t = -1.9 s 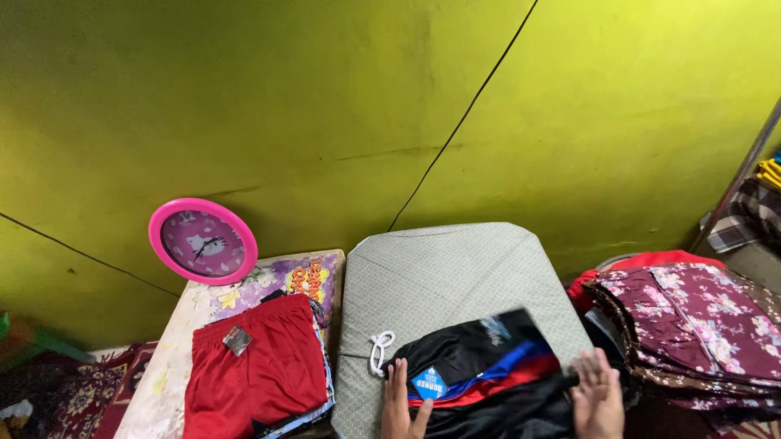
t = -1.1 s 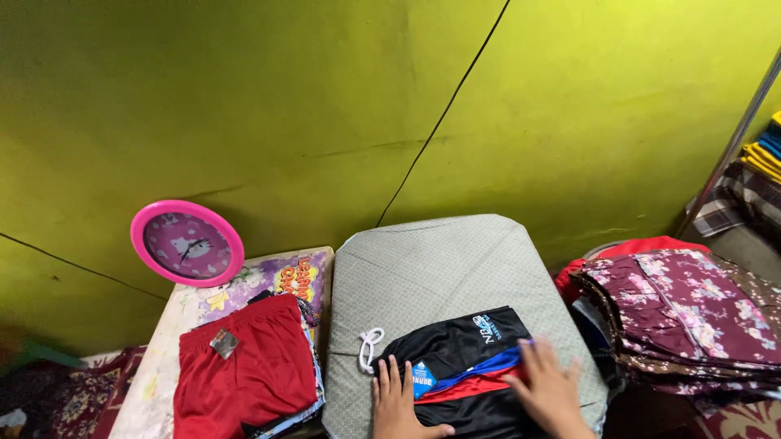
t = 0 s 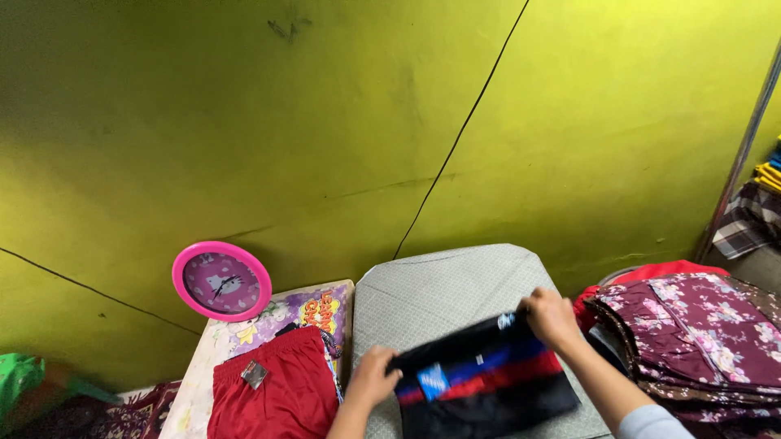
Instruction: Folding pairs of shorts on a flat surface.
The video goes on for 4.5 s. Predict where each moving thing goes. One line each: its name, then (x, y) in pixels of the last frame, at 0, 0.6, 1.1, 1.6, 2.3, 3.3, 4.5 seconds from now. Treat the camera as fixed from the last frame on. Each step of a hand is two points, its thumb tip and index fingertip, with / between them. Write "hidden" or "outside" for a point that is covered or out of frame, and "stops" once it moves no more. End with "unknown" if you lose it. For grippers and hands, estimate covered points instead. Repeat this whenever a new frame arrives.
black shorts with red and blue stripes: (482, 378) (483, 389) (493, 393) (486, 391) (479, 394) (484, 392) (491, 393)
left hand: (396, 374)/(397, 358) outside (447, 420)/(438, 386) outside/(431, 383) (472, 438)/(426, 383) (461, 421)/(430, 384) (445, 415)/(415, 378)
right hand: (530, 313)/(524, 309) (582, 429)/(571, 418) outside/(457, 396) (497, 390)/(513, 347) (529, 438)/(521, 385) (475, 411)/(479, 371) outside/(447, 406)

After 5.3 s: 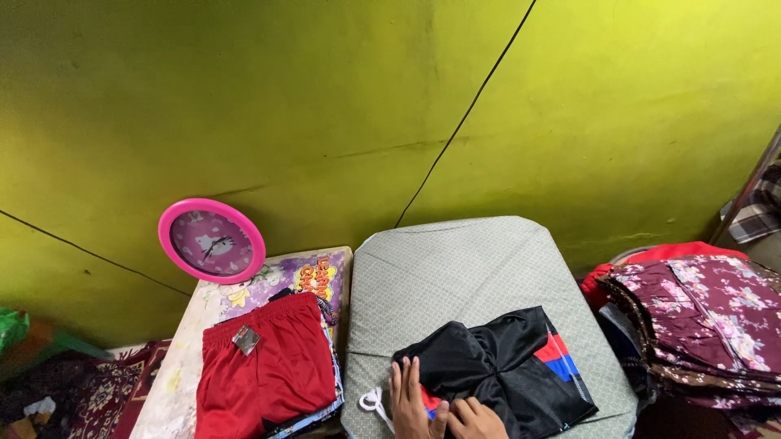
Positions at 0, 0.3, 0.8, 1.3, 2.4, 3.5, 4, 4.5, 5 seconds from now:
left hand: (447, 401)/(416, 362) (447, 401)/(416, 362) (458, 400)/(426, 357) (472, 430)/(429, 365) (407, 376)/(411, 341) (404, 425)/(402, 426) (462, 414)/(421, 365) stops
right hand: (450, 412)/(446, 407) (452, 418)/(447, 407) (594, 383)/(597, 365) (505, 423)/(521, 369) (531, 329)/(517, 305) (592, 416)/(585, 415) (466, 416)/(472, 368) (458, 389)/(468, 341) (497, 363)/(494, 332)

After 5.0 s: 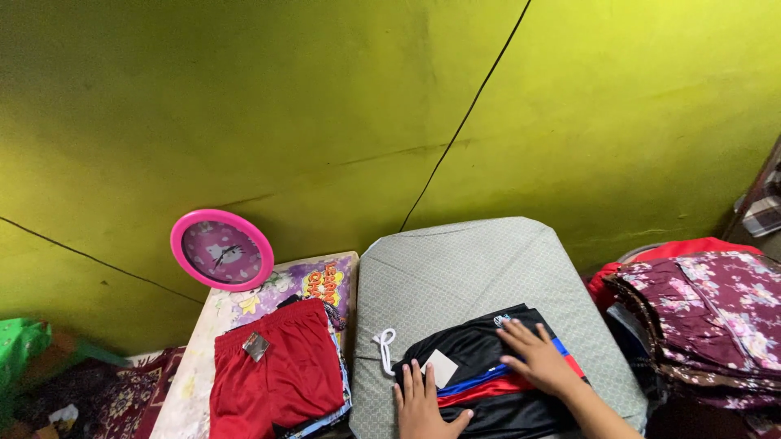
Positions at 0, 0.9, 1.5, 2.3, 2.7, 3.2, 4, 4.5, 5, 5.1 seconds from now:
black shorts with red and blue stripes: (491, 379) (493, 381) (491, 377) (493, 376) (490, 374) (491, 376) (491, 378) (469, 313) (496, 373) (494, 380)
left hand: (469, 413)/(427, 365) (460, 417)/(418, 368) (474, 419)/(444, 387) (476, 417)/(435, 368) (479, 426)/(413, 364) (473, 413)/(423, 365) (427, 377)/(413, 347) (385, 331)/(395, 313) (436, 430)/(433, 434) (437, 432)/(431, 436)
right hand: (500, 360)/(497, 329) (530, 368)/(516, 342) (495, 396)/(503, 350) (464, 366)/(468, 331) (490, 359)/(481, 352) (473, 413)/(479, 363) (523, 323)/(505, 302) (549, 276)/(540, 262) (596, 408)/(583, 397) (603, 415)/(585, 406)

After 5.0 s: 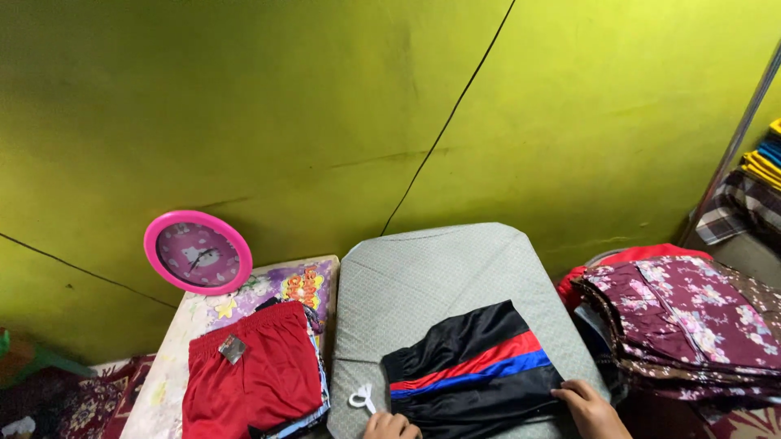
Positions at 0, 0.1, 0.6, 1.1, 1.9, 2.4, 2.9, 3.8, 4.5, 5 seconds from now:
left hand: (415, 428)/(412, 432) (415, 430)/(409, 434) (452, 424)/(402, 376) (452, 422)/(398, 369) (436, 406)/(397, 367) (440, 415)/(386, 369) (444, 422)/(419, 377) (440, 412)/(410, 366) (443, 409)/(412, 372) (451, 424)/(407, 373)
right hand: (565, 402)/(554, 392) (572, 408)/(555, 401) (449, 420)/(453, 371) (440, 399)/(448, 348) (549, 433)/(542, 412) (454, 392)/(441, 388) (488, 394)/(502, 349) (434, 421)/(427, 403) (491, 400)/(498, 366) (509, 393)/(539, 355)

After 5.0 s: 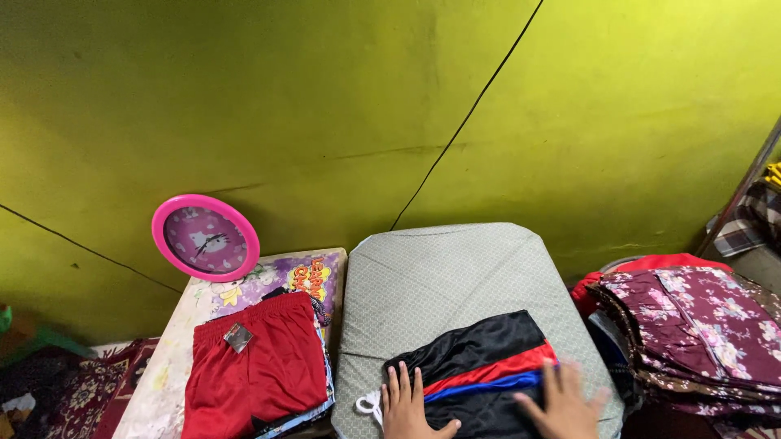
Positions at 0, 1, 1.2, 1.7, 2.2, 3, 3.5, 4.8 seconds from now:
left hand: (456, 423)/(413, 370) (450, 428)/(415, 374) (435, 407)/(409, 375) (439, 395)/(421, 356) (391, 383)/(397, 367) (438, 382)/(434, 356) (435, 355)/(429, 344) (475, 348)/(484, 336)
right hand: (517, 395)/(548, 358) (558, 438)/(550, 411) outside/(553, 414) (574, 413)/(567, 403) (502, 385)/(490, 358) (498, 429)/(504, 392) (537, 429)/(537, 398) (556, 421)/(565, 398)

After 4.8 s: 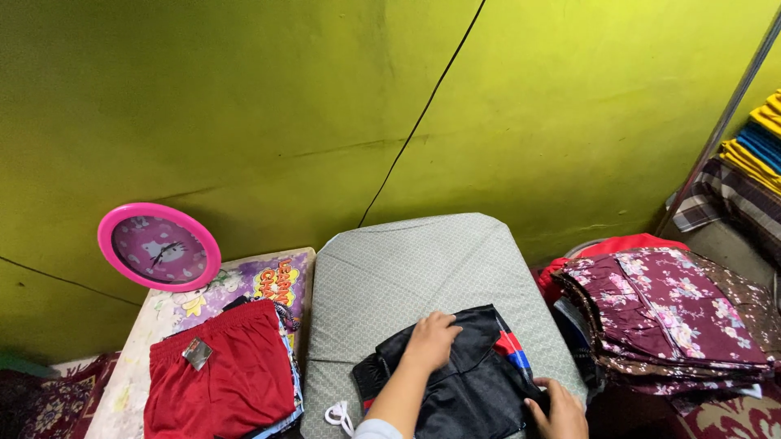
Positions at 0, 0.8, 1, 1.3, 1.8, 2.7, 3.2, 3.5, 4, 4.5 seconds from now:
black shorts with red and blue stripes: (458, 376) (422, 367) (419, 380) (419, 382) (420, 385) (425, 325) (442, 364) (438, 364) (442, 366) (450, 366)
left hand: (450, 340)/(458, 328) (405, 284)/(427, 304) (410, 316)/(412, 316) (393, 324)/(402, 310) (419, 327)/(421, 328) (357, 318)/(361, 315) (382, 422)/(388, 419) (399, 384)/(402, 360) (442, 386)/(409, 352) (431, 389)/(398, 356)
right hand: (530, 405)/(538, 382) (456, 410)/(431, 379) (424, 436)/(411, 414) (418, 435)/outside (462, 417)/(471, 391) (487, 346)/(476, 328) (511, 395)/(496, 381) (477, 369)/(475, 344) (443, 376)/(450, 345) (416, 346)/(418, 320)

